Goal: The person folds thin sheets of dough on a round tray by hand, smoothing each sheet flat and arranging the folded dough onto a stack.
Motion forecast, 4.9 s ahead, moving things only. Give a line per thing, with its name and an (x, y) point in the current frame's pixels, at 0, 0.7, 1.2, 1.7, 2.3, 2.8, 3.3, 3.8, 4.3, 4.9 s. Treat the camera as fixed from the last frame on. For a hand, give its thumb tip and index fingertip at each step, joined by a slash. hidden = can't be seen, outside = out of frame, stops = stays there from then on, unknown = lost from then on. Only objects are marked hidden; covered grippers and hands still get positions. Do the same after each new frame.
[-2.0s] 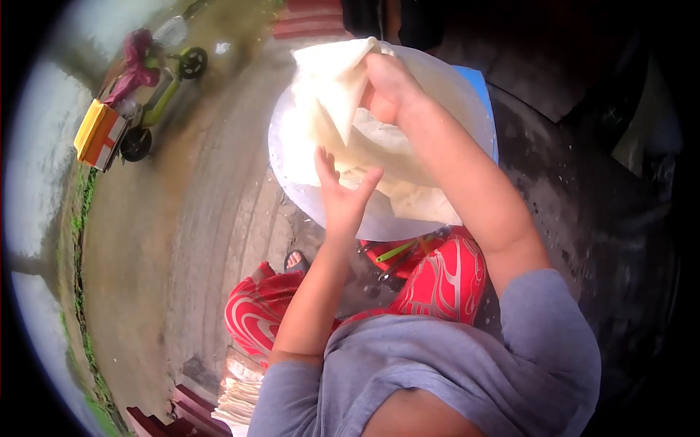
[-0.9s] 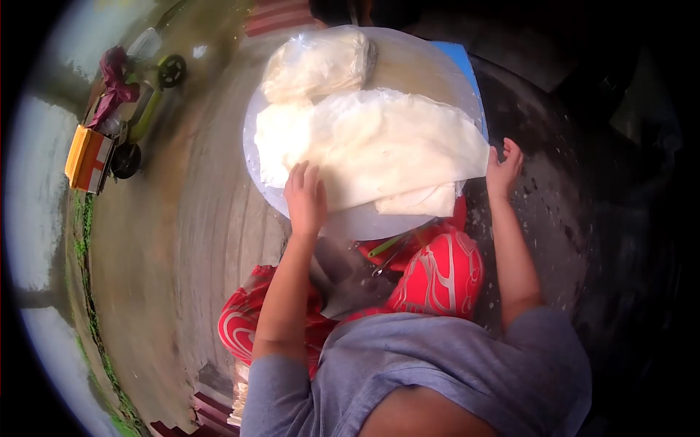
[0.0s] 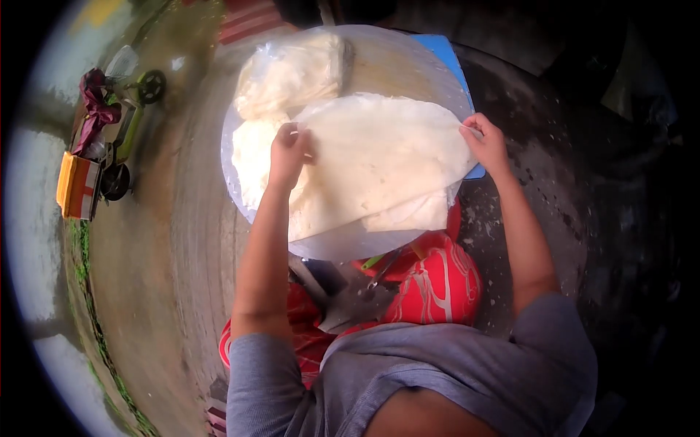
thin pale dough sheet: (377, 162) (322, 162) (320, 163) (314, 173) (223, 166) (362, 150) (384, 174) (404, 179) (407, 165) (376, 166)
left hand: (307, 129)/(304, 129) (288, 224)/(270, 219) (265, 230)/(265, 233) (283, 265)/(288, 262) (285, 217)/(230, 210) (299, 214)/(302, 195) (295, 246)/(296, 231) (369, 148)/(364, 129) (384, 107)/(381, 101) (451, 239)/(450, 212)
right hand: (462, 129)/(465, 124) (416, 110)/(418, 100) (426, 106)/(426, 98) (376, 147)/(370, 138) (210, 105)/(199, 115) (473, 125)/(455, 118) (500, 173)/(483, 161) (508, 188)/(492, 177) (508, 190)/(492, 176) (408, 196)/(401, 182)

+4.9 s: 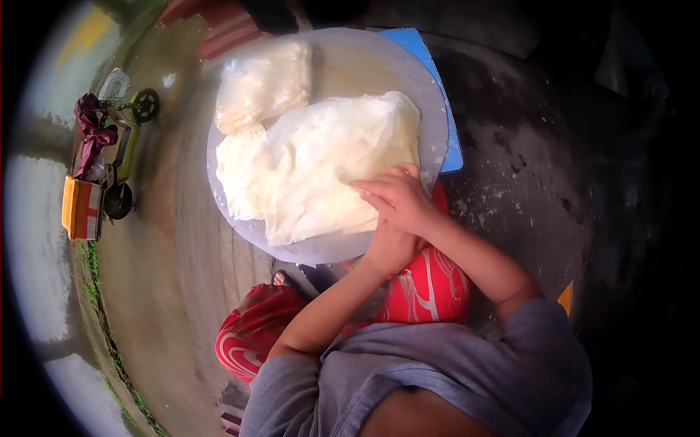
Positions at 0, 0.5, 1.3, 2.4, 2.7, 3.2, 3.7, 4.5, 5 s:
thin pale dough sheet: (341, 169) (331, 171) (325, 172) (321, 178) (342, 157) (359, 156) (347, 170) (212, 430) outside
left hand: (428, 236)/(425, 208) (374, 234)/(364, 204) (372, 237)/(364, 205) (280, 233)/(275, 227) (374, 211)/(367, 194) (361, 186)/(344, 159) (329, 256)/(320, 237) outside/(202, 429) outside
right hand: (372, 197)/(365, 183) (392, 132)/(393, 106) (363, 103)/(361, 99) (368, 168)/(360, 154) (389, 160)/(382, 163) (399, 182)/(410, 159) (382, 177)/(390, 167) outside/(158, 414) outside

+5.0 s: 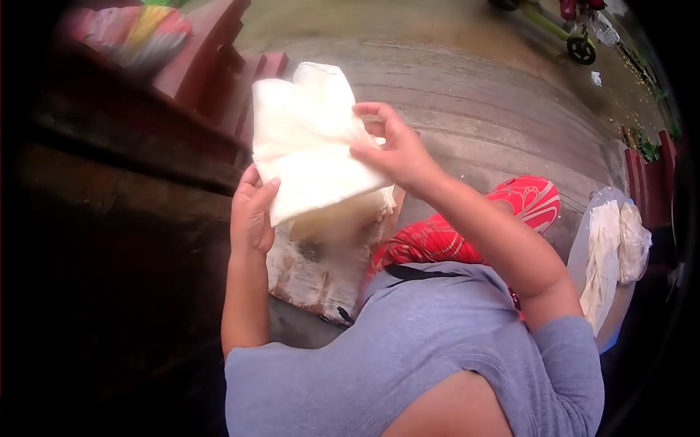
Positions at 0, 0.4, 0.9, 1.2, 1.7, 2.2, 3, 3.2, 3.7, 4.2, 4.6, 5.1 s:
thin pale dough sheet: (315, 147) (320, 177) (389, 164) stops
torn thin pale dough sheet: (602, 257) (602, 257) (602, 257) (602, 257) (602, 257) (602, 257) (610, 299) (611, 298) (621, 311) (637, 308) (654, 309) (622, 299)
left hand: (281, 181)/(276, 158) (294, 226)/(280, 198) unknown
right hand: (357, 153)/(358, 117) (366, 179)/(366, 155) (463, 205)/(460, 194) (557, 248)/(556, 241) (588, 305)/(589, 300) (578, 341)/(568, 348) (581, 332)/(572, 340) (579, 337)/(571, 345) (606, 357)/(604, 353) (640, 348)/(638, 345) unknown

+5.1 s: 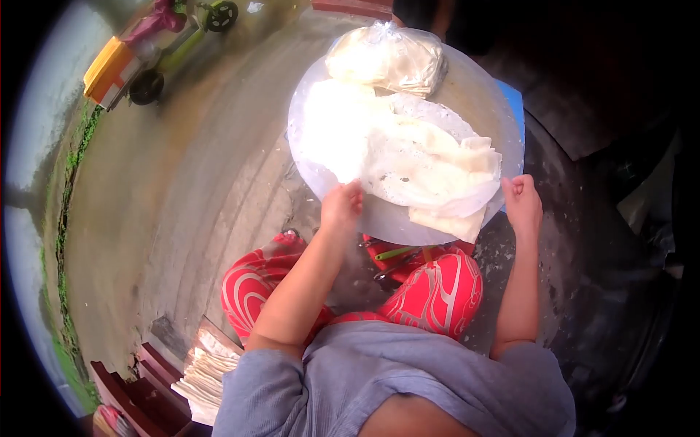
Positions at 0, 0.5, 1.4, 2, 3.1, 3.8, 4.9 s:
torn thin pale dough sheet: (421, 162) (408, 147) (407, 147) (439, 150) (469, 136) (489, 158) (429, 163)
left hand: (358, 180)/(354, 184) (361, 184)/(359, 181) (311, 146)/(312, 139) (305, 155)/(306, 149) (428, 208)/(444, 229) (370, 114)/(373, 107) (318, 196)/(320, 188)
right hand: (507, 177)/(510, 182) (321, 163)/(327, 154) (320, 141)/(327, 143) (470, 121)/(469, 118) (500, 80)/(493, 86) (630, 107)/(620, 92) (516, 236)/(512, 230)

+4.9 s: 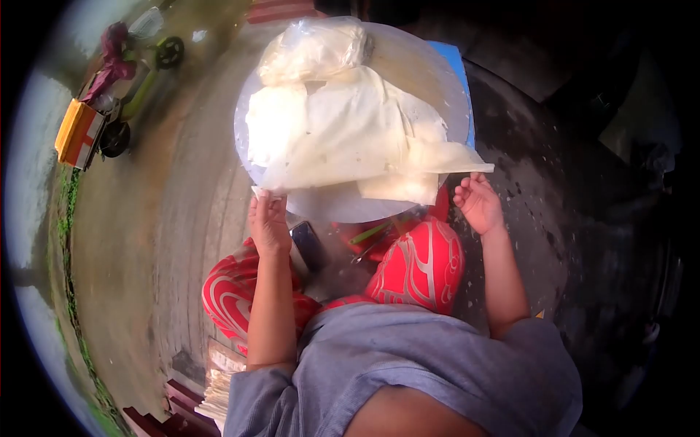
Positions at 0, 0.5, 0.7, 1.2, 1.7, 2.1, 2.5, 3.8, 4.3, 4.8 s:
torn thin pale dough sheet: (361, 137) (359, 152) (356, 149) (364, 159) (367, 156) (371, 89) (372, 154) (364, 126) (380, 143) (388, 143)
left hand: (264, 194)/(267, 187) (288, 220)/(286, 219) (286, 219)/(284, 216) (301, 225)/(306, 219) (259, 173)/(235, 140) (255, 123)/(247, 100) (315, 221)/(315, 214) (288, 197)/(288, 183) (283, 215)/(277, 205) (303, 176)/(297, 176)
right hand: (473, 184)/(468, 179) (430, 141)/(442, 135) (429, 140)/(439, 135) (443, 196)/(435, 187) (506, 81)/(479, 79) (515, 89)/(492, 79) (475, 183)/(457, 179) (460, 124)/(461, 131) (486, 152)/(486, 155) (495, 147)/(495, 150)

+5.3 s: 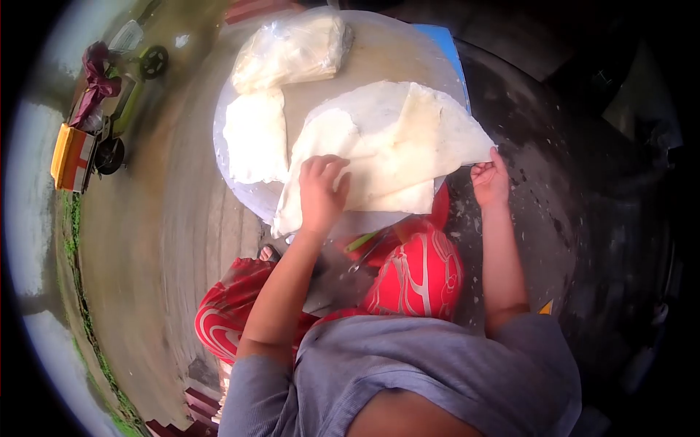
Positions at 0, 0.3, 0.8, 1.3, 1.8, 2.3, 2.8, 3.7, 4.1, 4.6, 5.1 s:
torn thin pale dough sheet: (383, 147) (387, 148) (386, 148) (385, 144) (352, 157) (346, 155) (347, 155) (366, 137) (365, 137) (369, 137) (354, 143)
left hand: (340, 177)/(340, 162) (392, 141)/(391, 133) (393, 141)/(394, 129) (355, 107)/(351, 105) (435, 209)/(430, 182) (290, 222)/(264, 221) (280, 201)/(275, 196) (369, 186)/(348, 157) (371, 176)/(351, 145) (362, 199)/(354, 174) (330, 223)/(331, 209)
right hand: (493, 149)/(490, 149) (487, 152)/(489, 153) (476, 153)/(479, 151) (481, 151)/(483, 150) (388, 165)/(396, 158) (379, 180)/(375, 151) (391, 165)/(387, 160) (385, 160)/(389, 154) (396, 139)/(393, 115) (414, 151)/(426, 146) (363, 125)/(373, 108)

